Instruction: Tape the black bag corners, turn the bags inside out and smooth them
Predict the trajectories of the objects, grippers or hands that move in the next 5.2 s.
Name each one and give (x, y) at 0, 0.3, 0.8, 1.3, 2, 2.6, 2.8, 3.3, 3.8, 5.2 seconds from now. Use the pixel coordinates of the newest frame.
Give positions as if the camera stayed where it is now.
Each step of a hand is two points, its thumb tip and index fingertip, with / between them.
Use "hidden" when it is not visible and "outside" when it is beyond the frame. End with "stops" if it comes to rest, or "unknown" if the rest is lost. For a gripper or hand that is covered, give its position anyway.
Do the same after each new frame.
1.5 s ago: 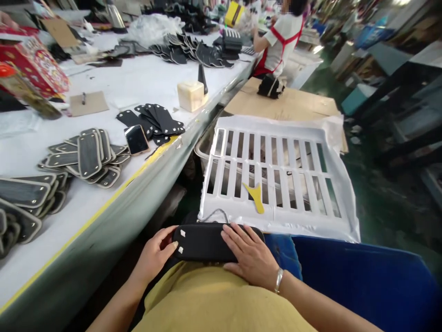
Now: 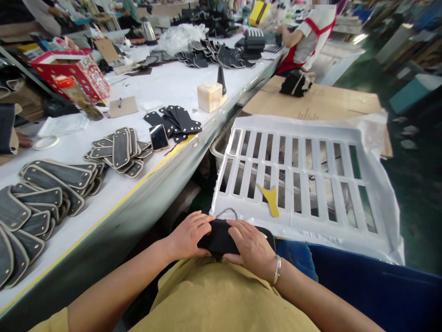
left hand: (208, 254)/(209, 237) (210, 249)/(211, 234) (229, 252)/(230, 237) (246, 256)/(249, 240) (253, 253)/(273, 239) (258, 257)/(275, 239) (258, 258)/(274, 239) (260, 257)/(274, 240) (261, 262)/(274, 237) (243, 257)/(253, 230)
right hand: (227, 257)/(228, 234) (228, 252)/(228, 232) (246, 256)/(249, 236) (257, 257)/(260, 239) (280, 252)/(285, 257) (287, 258)/(289, 268) (274, 250)/(279, 249) (281, 256)/(277, 239) (278, 248)/(272, 239) (257, 264)/(253, 228)

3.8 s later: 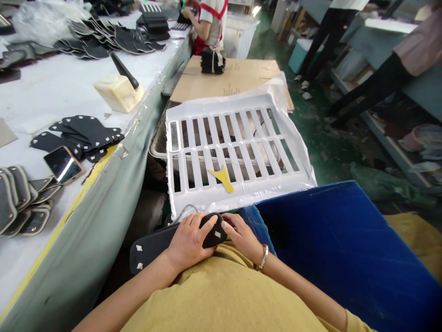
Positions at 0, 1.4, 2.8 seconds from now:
left hand: (213, 245)/(216, 217) (196, 250)/(196, 221) (147, 255)/(128, 228)
right hand: (222, 225)/(219, 218) (208, 250)/(197, 219) (171, 276)/(152, 266)

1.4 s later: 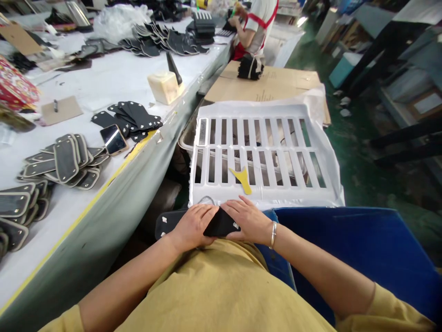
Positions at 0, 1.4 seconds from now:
left hand: (216, 234)/(220, 207) (173, 227)/(160, 200)
right hand: (228, 236)/(221, 206) (192, 250)/(178, 237)

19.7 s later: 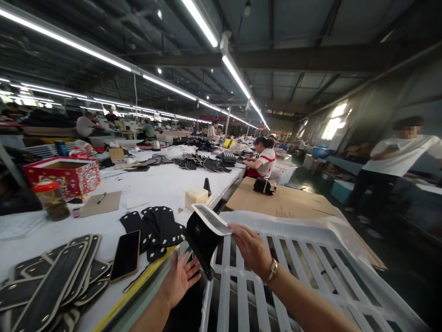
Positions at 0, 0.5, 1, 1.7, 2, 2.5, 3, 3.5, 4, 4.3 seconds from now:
black lining insert with white-rimmed base: (206, 236) outside hidden hidden hidden hidden hidden hidden hidden hidden
left hand: (179, 253)/(192, 253) outside unknown
right hand: (235, 236)/(229, 231) outside/(236, 331) unknown

